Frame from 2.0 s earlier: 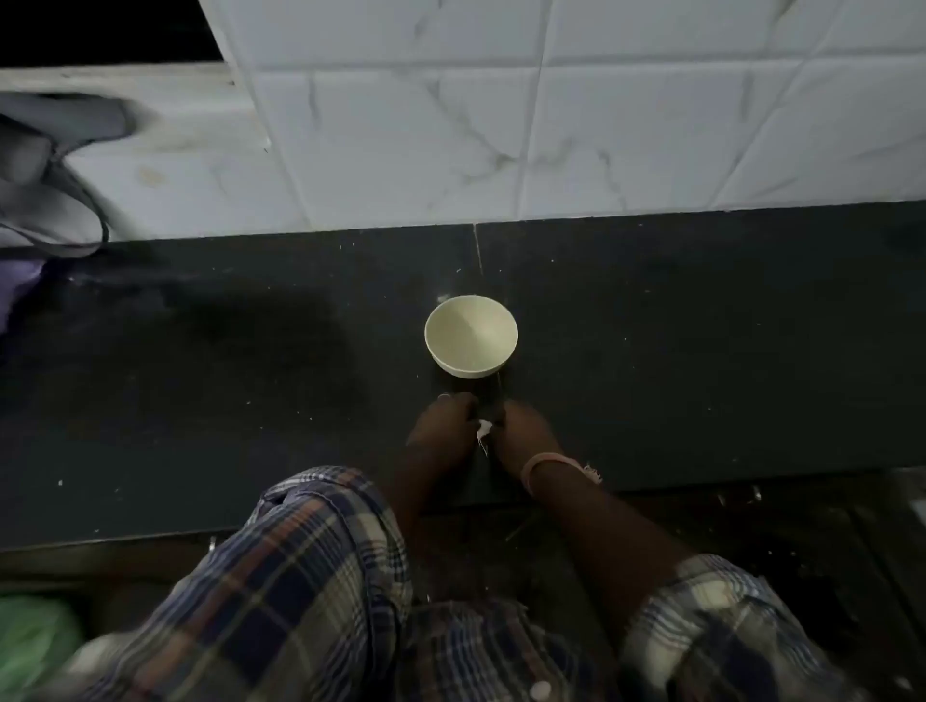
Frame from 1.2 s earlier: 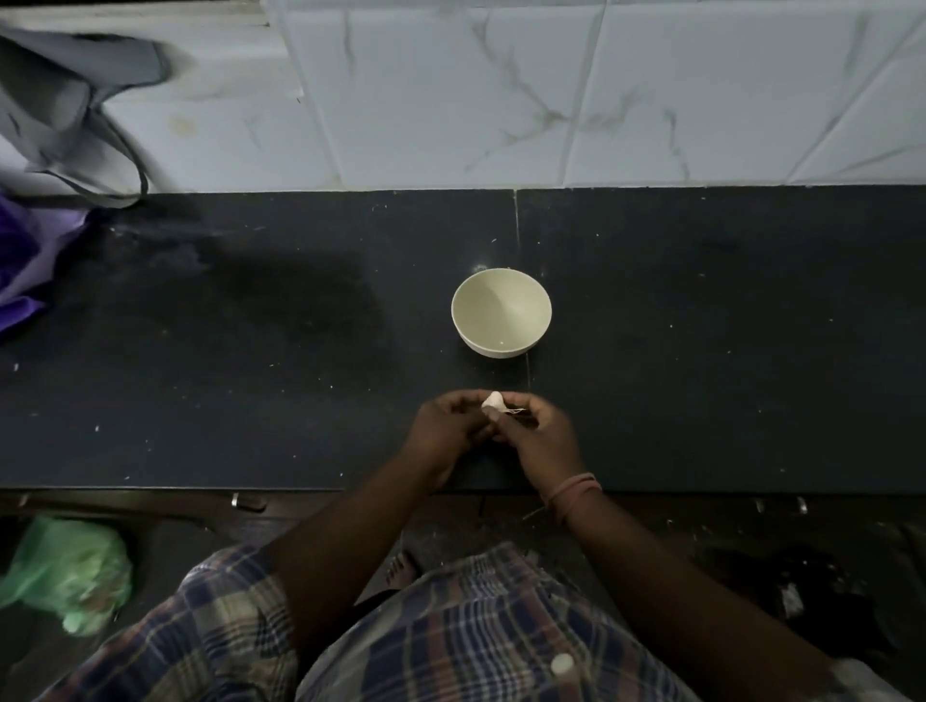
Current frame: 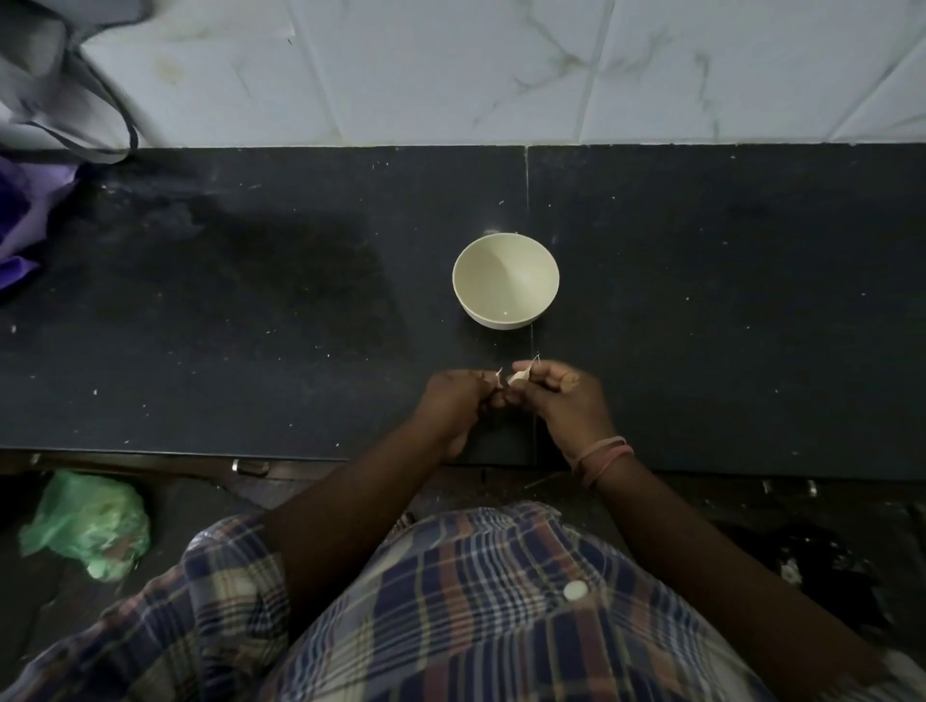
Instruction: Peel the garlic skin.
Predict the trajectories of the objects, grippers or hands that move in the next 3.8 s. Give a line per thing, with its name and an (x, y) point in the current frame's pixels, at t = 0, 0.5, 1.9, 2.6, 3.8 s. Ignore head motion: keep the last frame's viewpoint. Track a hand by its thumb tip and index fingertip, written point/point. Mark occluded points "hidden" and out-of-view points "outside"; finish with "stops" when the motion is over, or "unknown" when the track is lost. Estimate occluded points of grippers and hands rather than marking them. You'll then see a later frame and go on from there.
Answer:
left hand: (490, 387)/(505, 391) (498, 385)/(502, 380) (499, 375)/(504, 372) (489, 382)/(495, 377) (506, 380)/(511, 375)

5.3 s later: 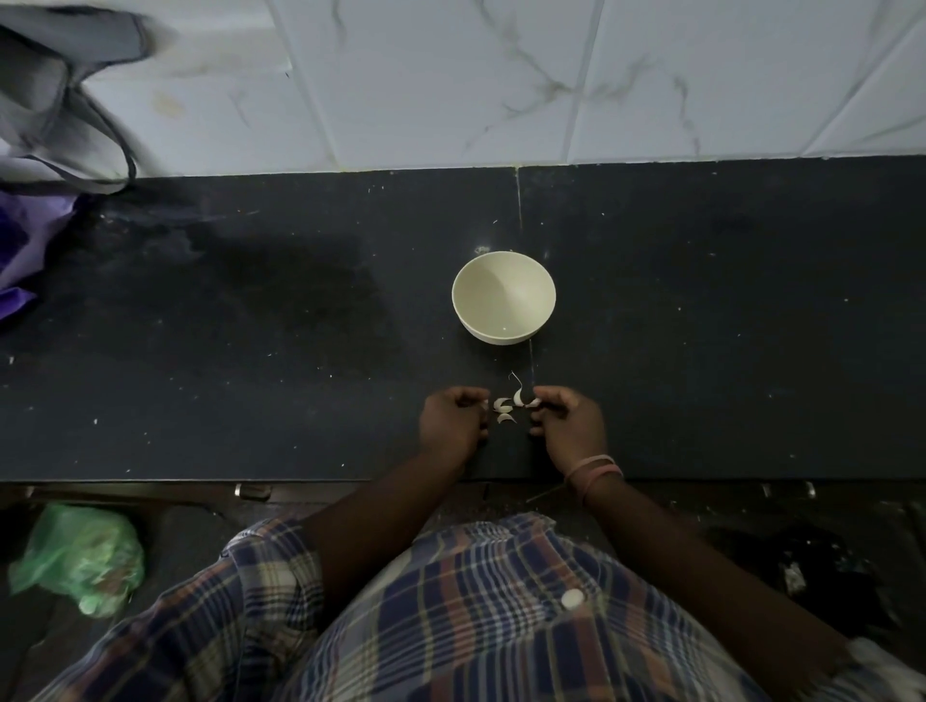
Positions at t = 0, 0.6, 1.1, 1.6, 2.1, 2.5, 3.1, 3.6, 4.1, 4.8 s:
small white garlic clove: (505, 418) (549, 409) (576, 396) (529, 394) (497, 384) (501, 385) (508, 395) (506, 390) (500, 386) (494, 380)
garlic clove cluster with thin stem: (522, 400) (535, 393) (547, 379) stops
left hand: (479, 408)/(487, 397) (526, 416)/(522, 393) (508, 406)/(514, 388) (521, 400)/(526, 396) (486, 386)/(495, 389) (494, 386)/(509, 392) (498, 403)/(509, 407) (483, 393)/(483, 393) (491, 397)/(498, 397) (488, 387)/(495, 388)
right hand: (547, 416)/(534, 396) (551, 418)/(541, 405) (581, 401)/(573, 395) (531, 398)/(530, 393) (497, 394)/(496, 384) (502, 388)/(499, 381) (508, 397)/(506, 395) (513, 393)/(508, 386) (506, 387)/(502, 378) (504, 383)/(498, 378)

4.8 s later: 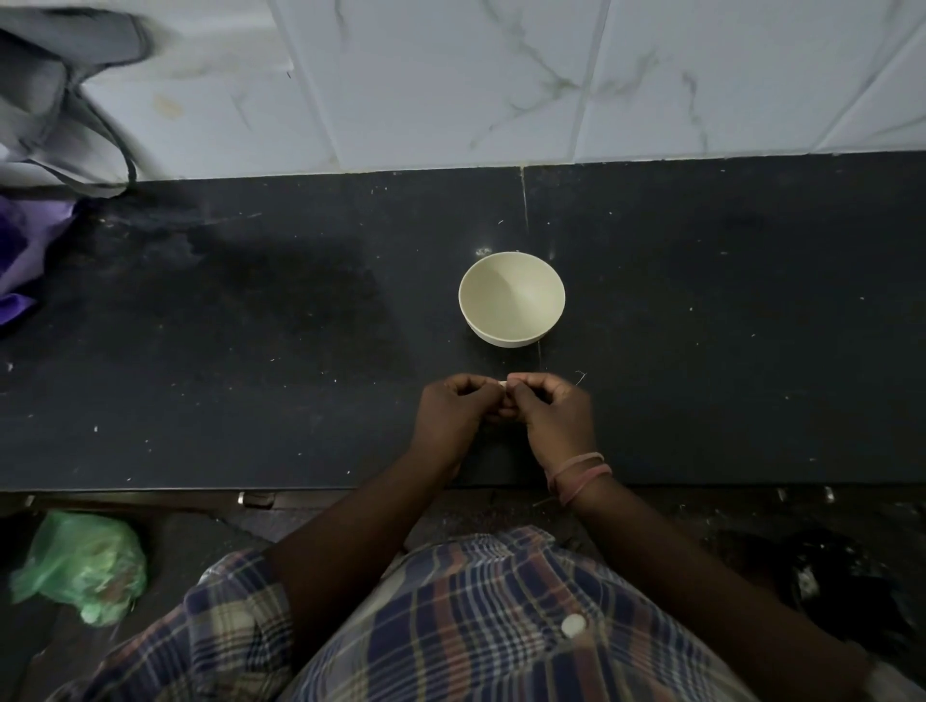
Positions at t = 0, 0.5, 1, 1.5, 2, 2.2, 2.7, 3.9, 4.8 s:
small white garlic clove: (503, 384) (522, 392) (517, 398) (506, 398) (500, 394) (502, 395) (504, 389) (504, 395) (503, 383)
left hand: (498, 391)/(505, 392) (509, 405)/(518, 404) (487, 405)/(489, 406) (496, 401)/(502, 401) stops

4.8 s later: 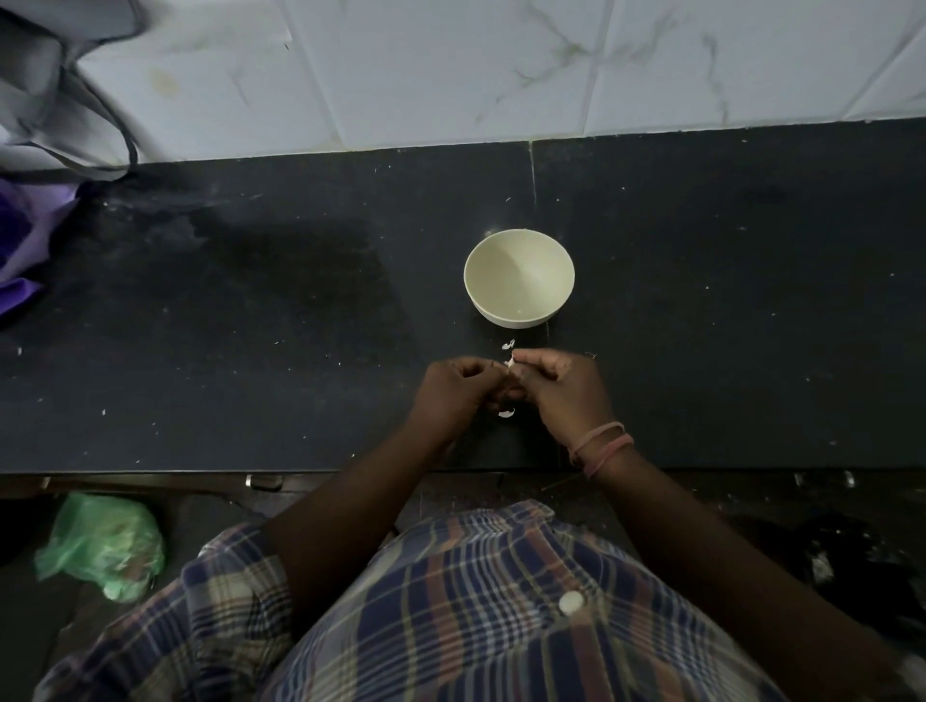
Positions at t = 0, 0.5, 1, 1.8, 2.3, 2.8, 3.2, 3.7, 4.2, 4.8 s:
left hand: (502, 374)/(511, 378) (494, 378)/(507, 376) (479, 376)/(480, 376) (502, 380)/(513, 380) (500, 375)/(517, 374) (499, 371)/(509, 372) (497, 374)/(513, 377) (493, 375)/(495, 361) (504, 367)/(513, 370) (498, 366)/(506, 377)

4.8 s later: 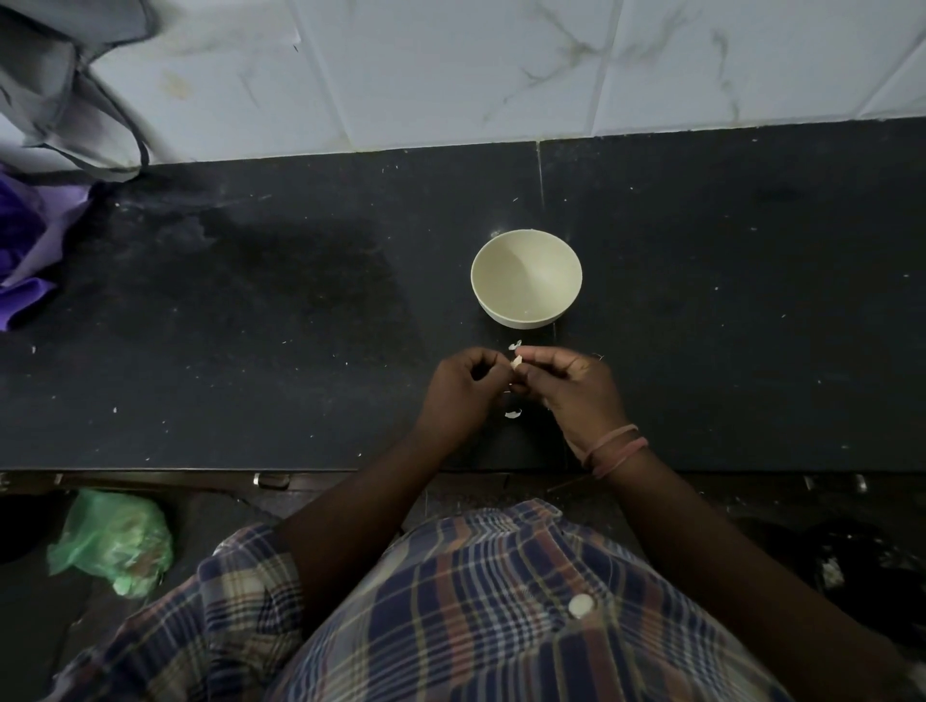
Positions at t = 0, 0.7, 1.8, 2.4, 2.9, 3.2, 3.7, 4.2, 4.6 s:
left hand: (505, 367)/(513, 377) (496, 372)/(487, 374) (509, 372)/(512, 378) (508, 372)/(514, 381) (506, 375)/(512, 383) (504, 374)/(512, 381) (504, 374)/(514, 378) (485, 370)/(493, 373) (488, 386)/(490, 372)

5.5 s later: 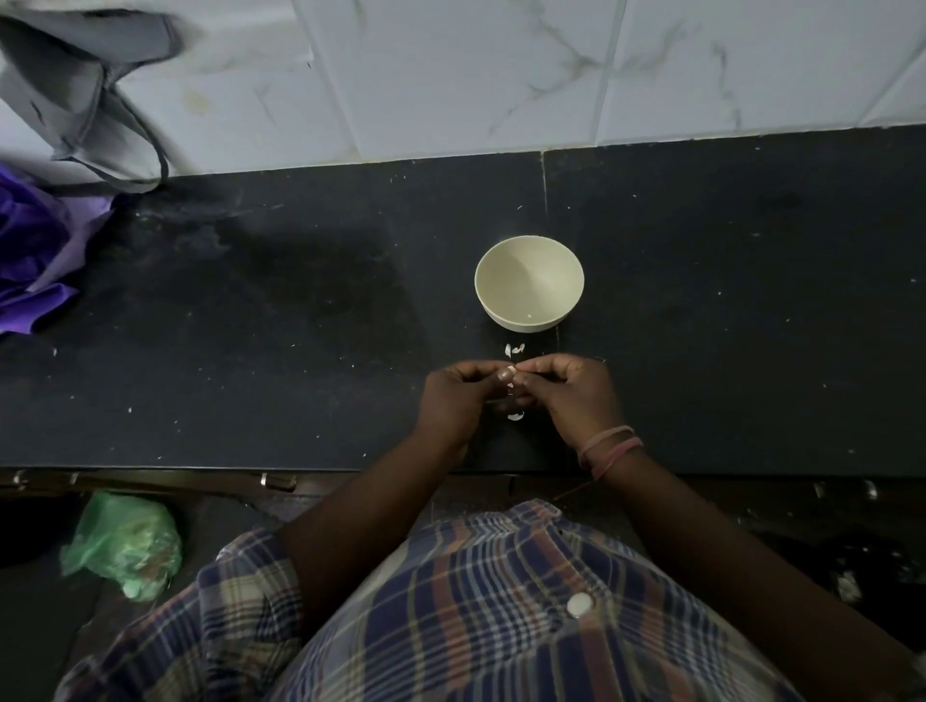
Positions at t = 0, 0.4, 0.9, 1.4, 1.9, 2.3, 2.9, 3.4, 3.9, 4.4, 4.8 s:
small white garlic clove: (511, 371) (521, 373) (507, 360) (499, 353) (506, 355) (510, 360) (511, 356) (514, 349) (493, 351) (486, 351) (484, 354)
left hand: (508, 376)/(513, 372) (510, 377)/(521, 374) (500, 366)/(511, 358) (490, 360)/(501, 354) (498, 359)/(507, 356) (504, 363)/(511, 360) (504, 361)/(517, 355) (507, 349)/(520, 349) (491, 349)/(497, 355) (484, 350)/(487, 348) (482, 361)/(481, 343)
right hand: (519, 378)/(517, 372) (530, 369)/(520, 379) (548, 375)/(525, 357) (520, 357)/(508, 356) (518, 356)/(513, 363) (519, 363)/(519, 374) (530, 354)/(522, 361) (527, 334)/(525, 353) (500, 361)/(507, 355) (518, 362)/(520, 366) (525, 363)/(507, 351)

